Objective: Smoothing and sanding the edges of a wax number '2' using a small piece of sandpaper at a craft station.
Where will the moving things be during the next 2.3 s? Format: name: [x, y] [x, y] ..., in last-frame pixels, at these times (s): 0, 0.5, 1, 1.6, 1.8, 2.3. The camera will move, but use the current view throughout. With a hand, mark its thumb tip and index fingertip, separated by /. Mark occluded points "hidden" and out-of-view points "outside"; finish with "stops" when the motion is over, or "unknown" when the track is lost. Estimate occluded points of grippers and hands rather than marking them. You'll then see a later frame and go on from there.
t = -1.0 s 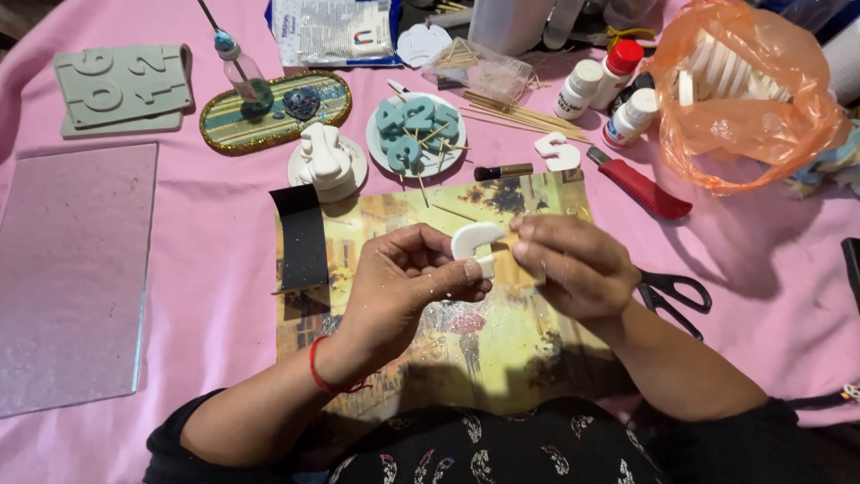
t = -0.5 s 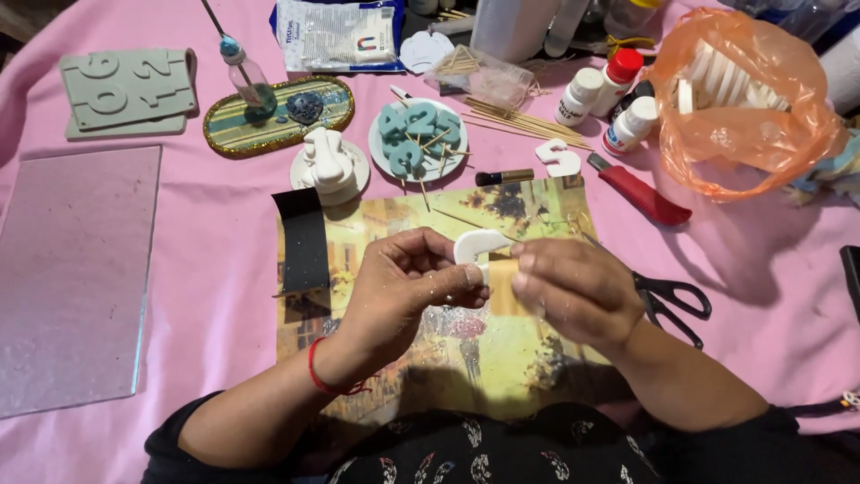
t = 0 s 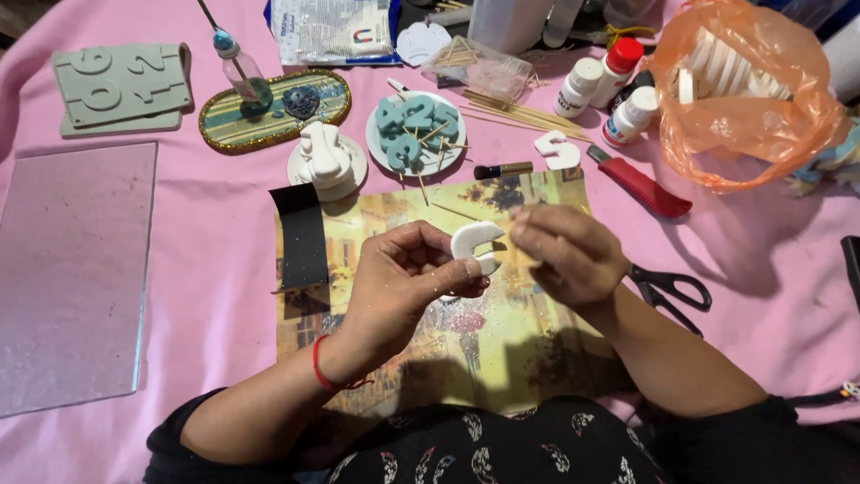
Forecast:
left hand: [480, 266]/[464, 255] [474, 262]/[462, 249] [470, 253]/[457, 233] [484, 268]/[464, 258] [483, 268]/[463, 255] [479, 261]/[462, 250]
right hand: [516, 258]/[515, 233] [510, 238]/[506, 232] [515, 239]/[517, 237] [518, 218]/[512, 225] [508, 229]/[501, 237] [497, 234]/[499, 239]

